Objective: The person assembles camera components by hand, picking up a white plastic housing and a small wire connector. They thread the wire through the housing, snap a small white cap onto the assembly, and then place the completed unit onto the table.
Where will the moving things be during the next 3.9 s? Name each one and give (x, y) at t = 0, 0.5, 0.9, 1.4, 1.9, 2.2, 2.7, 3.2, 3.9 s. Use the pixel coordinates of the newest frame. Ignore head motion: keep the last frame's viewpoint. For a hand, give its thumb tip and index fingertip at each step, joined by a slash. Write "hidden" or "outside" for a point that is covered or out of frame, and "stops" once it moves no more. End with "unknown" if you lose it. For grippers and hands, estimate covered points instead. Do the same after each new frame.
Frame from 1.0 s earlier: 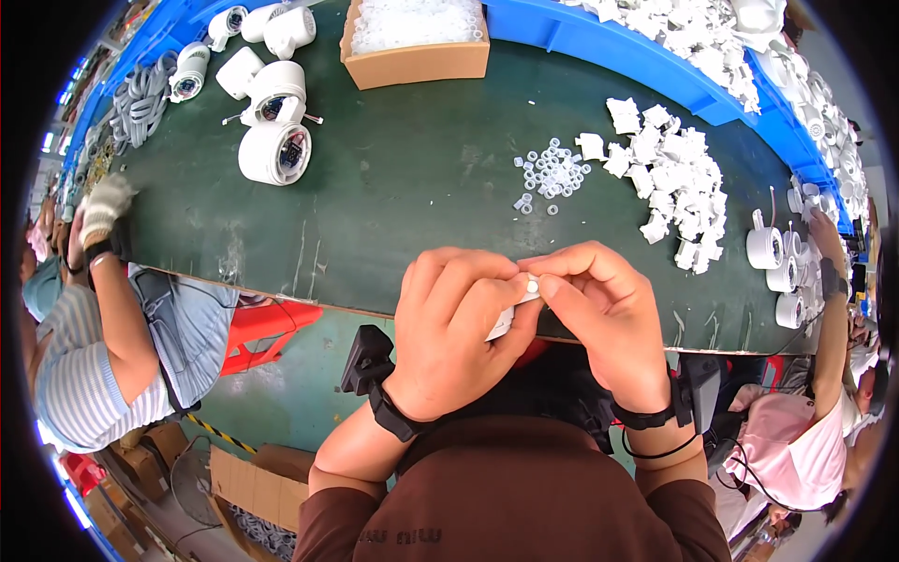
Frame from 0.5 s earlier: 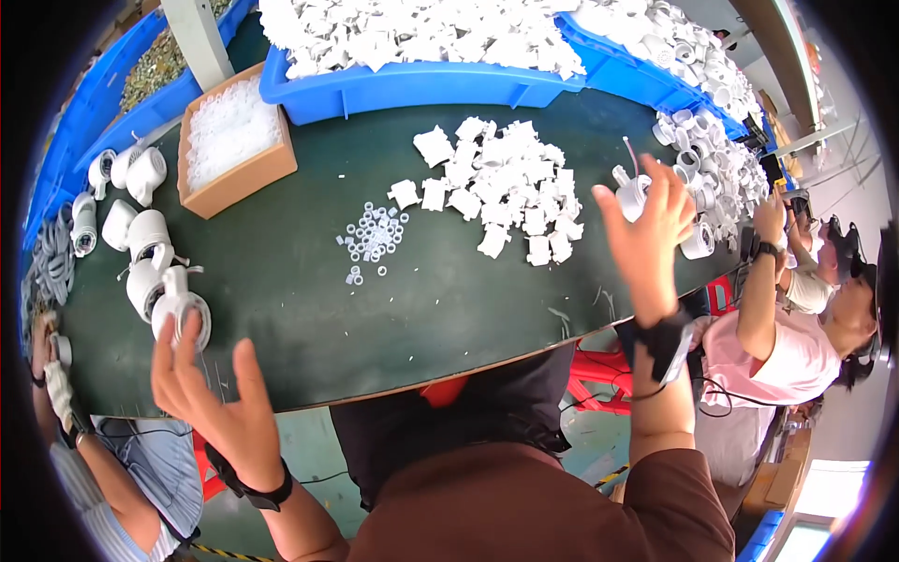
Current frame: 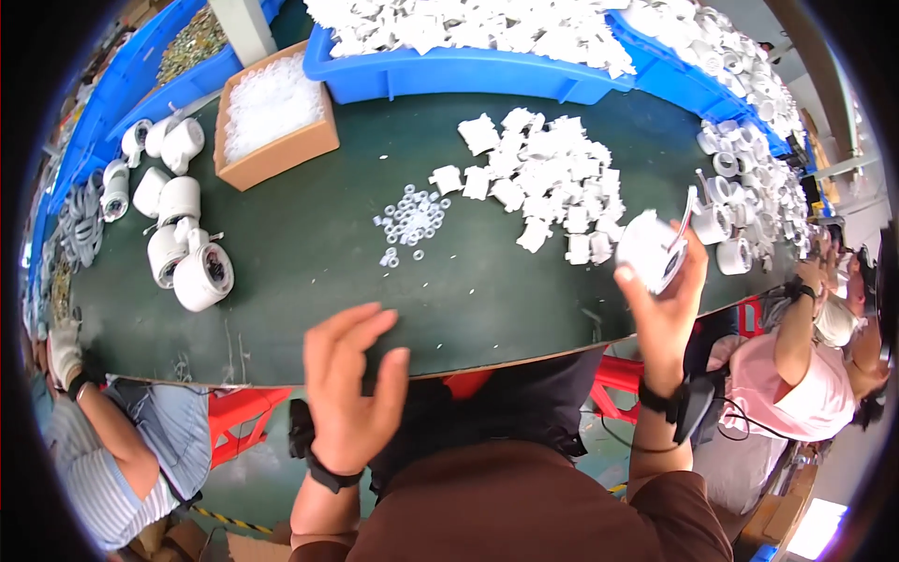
white camera housing with wire: (652, 251) (392, 361) (377, 372) (386, 358) (395, 367) (388, 369) (391, 382) (359, 382) (328, 357)
small white plastic cap: (534, 235) (534, 235) (534, 235) (534, 235) (533, 234) (543, 241) (454, 326) (435, 324) (405, 333)
left hand: (396, 356)/(388, 319) (444, 358)/(415, 306) (452, 353)/(432, 315) (414, 345)/(420, 323) (425, 347)/(423, 335) (423, 343)/(422, 333) (440, 358)/(439, 344) (414, 349)/(413, 335) (386, 345)/(384, 298)
right hand: (616, 274)/(669, 225) (458, 388)/(439, 302) (467, 348)/(457, 334) (448, 339)/(442, 328) (540, 248)/(540, 228) (539, 250)/(534, 225) (476, 318)/(443, 306) (451, 337)/(426, 300) (412, 357)/(403, 309)

